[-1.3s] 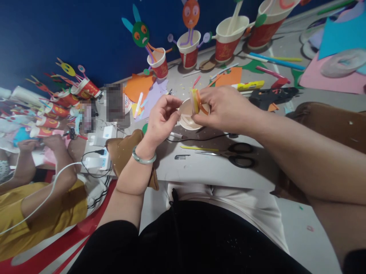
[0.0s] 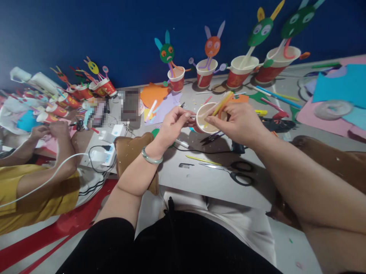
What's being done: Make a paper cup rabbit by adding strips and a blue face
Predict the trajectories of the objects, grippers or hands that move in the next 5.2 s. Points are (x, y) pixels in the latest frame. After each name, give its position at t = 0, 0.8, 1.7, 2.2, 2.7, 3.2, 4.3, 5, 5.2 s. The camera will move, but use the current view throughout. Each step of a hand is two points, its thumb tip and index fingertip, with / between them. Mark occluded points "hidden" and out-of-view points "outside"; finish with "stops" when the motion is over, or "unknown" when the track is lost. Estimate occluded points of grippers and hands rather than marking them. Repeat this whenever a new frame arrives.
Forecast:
red paper cup: (208, 119) (205, 128) (205, 126) (204, 128) (209, 132) (208, 132) (207, 125) stops
bundle of yellow, orange and white straws: (220, 107) (213, 115) (213, 109) (211, 113) stops
left hand: (190, 110)/(188, 116) (191, 122)/(192, 116) (205, 137)/(204, 115) (211, 144)/(205, 122) (217, 145)/(206, 130) (217, 144)/(203, 130) (215, 138)/(203, 122) stops
right hand: (204, 118)/(210, 121) (200, 126)/(214, 128) (199, 121)/(204, 122) (199, 119)/(204, 115) (199, 114)/(209, 116) (197, 117)/(207, 115) (198, 117)/(215, 106) (199, 116)/(214, 110) (201, 114)/(213, 109)

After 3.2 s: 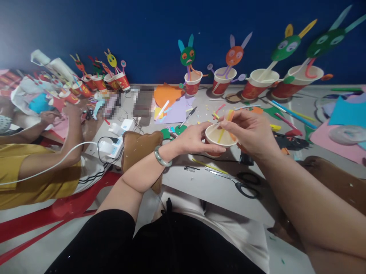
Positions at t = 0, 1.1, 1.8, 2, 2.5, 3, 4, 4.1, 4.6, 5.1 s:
red paper cup: (220, 139) (219, 132) (220, 133) (220, 132) (219, 132) (219, 133) (209, 124) (208, 122) (206, 121) (206, 118)
bundle of yellow, orange and white straws: (226, 123) (226, 121) (226, 122) (227, 121) (226, 121) (227, 121) (212, 106) (211, 104) (211, 101) (208, 98)
left hand: (229, 152)/(215, 137) (226, 146)/(215, 128) (226, 146)/(216, 126) (226, 146)/(215, 126) (225, 146)/(213, 125) (225, 146)/(214, 126) (220, 130)/(207, 120) (219, 129)/(205, 119) (216, 124)/(207, 117) (214, 119)/(207, 112)
right hand: (214, 123)/(222, 122) (214, 123)/(232, 115) (215, 122)/(230, 117) (217, 120)/(229, 117) (219, 119)/(228, 117) (217, 122)/(231, 117) (225, 108)/(227, 117) (223, 109)/(226, 121) (219, 118)/(222, 123) (220, 119)/(228, 115)

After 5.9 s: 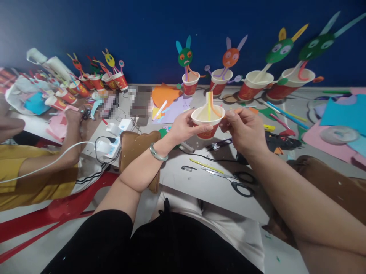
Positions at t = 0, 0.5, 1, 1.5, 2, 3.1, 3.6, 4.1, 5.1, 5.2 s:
red paper cup: (208, 121) (210, 118) (214, 123) (215, 122) (218, 120) (207, 127) (212, 136) (214, 139) stops
bundle of yellow, orange and white straws: (210, 104) (212, 101) (216, 110) (218, 113) (222, 109) (216, 116) (223, 125) (227, 131) (229, 136) (229, 136)
right hand: (226, 110)/(225, 119) (219, 113)/(223, 111) (216, 117)/(218, 117) (222, 123)/(218, 120) (223, 124)/(222, 121) (207, 132)/(217, 124) (222, 129)/(227, 127) (221, 131)/(223, 134) (221, 135)/(216, 139) (221, 134)/(217, 139)

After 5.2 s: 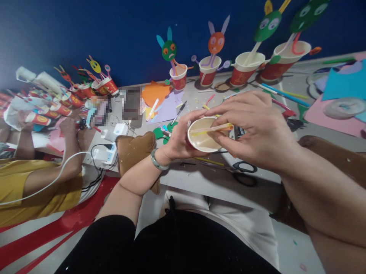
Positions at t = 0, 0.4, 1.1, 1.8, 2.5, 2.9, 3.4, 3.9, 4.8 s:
red paper cup: (205, 135) (204, 135) (204, 134) (205, 128) (209, 125) (210, 125) (210, 123) (208, 121) (193, 109)
bundle of yellow, orange and white straws: (218, 128) (218, 128) (213, 130) (215, 123) (222, 117) (223, 116) (225, 114) (219, 112) (195, 94)
left hand: (211, 158)/(199, 112) (212, 157)/(199, 112) (212, 158)/(197, 111) (214, 153)/(191, 100) (217, 143)/(212, 117) (221, 143)/(214, 117) (223, 142)/(214, 119) (225, 140)/(216, 119) (208, 116)/(204, 108)
right hand: (211, 126)/(207, 132) (211, 127)/(207, 133) (206, 128)/(208, 134) (210, 124)/(209, 129) (217, 119)/(217, 122) (216, 121)/(219, 124) (218, 119)/(222, 122) (220, 113)/(221, 117) (211, 107)/(211, 104)

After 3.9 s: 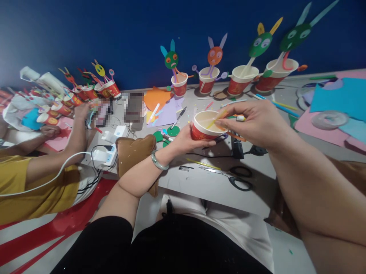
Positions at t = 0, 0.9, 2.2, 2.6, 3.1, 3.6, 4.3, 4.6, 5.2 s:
red paper cup: (207, 126) (193, 115) (202, 120) (204, 122) (199, 118) (200, 119) (200, 119) (208, 124) (214, 119)
bundle of yellow, orange and white straws: (217, 119) (195, 101) (207, 107) (209, 109) (202, 103) (202, 103) (204, 104) (211, 110) (221, 107)
left hand: (222, 144)/(214, 125) (207, 121)/(203, 114) (216, 132)/(211, 115) (218, 134)/(208, 115) (214, 129)/(205, 109) (212, 130)/(208, 115) (215, 132)/(213, 114) (220, 139)/(213, 116) (202, 121)/(198, 117)
right hand: (218, 120)/(219, 123) (210, 114)/(210, 111) (217, 116)/(224, 116) (215, 118)/(223, 119) (212, 113)/(218, 116) (215, 106)/(220, 115) (216, 108)/(222, 113) (212, 107)/(211, 117) (223, 106)/(217, 109)

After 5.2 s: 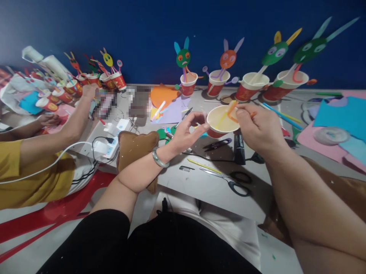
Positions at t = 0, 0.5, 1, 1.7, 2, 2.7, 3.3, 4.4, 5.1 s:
red paper cup: (221, 123) (220, 125) (219, 129) (220, 137) (222, 135) (221, 140) (222, 150) (223, 133) (216, 124)
bundle of yellow, orange and white straws: (230, 111) (229, 116) (229, 119) (227, 124) (231, 120) (227, 125) (221, 133) (219, 116) (216, 105)
left hand: (212, 122)/(206, 118) (210, 123)/(203, 123) (206, 121)/(199, 122) (211, 127)/(205, 125) (210, 133)/(207, 122) (212, 137)/(207, 134) (212, 152)/(209, 142) (209, 135)/(205, 131) (201, 122)/(199, 104)
right hand: (233, 110)/(225, 113) (230, 118)/(230, 122) (231, 122)/(218, 117) (230, 126)/(231, 131) (232, 124)/(228, 127) (229, 127)/(227, 133) (226, 136)/(222, 142) (234, 107)/(231, 110) (223, 111)/(234, 107)

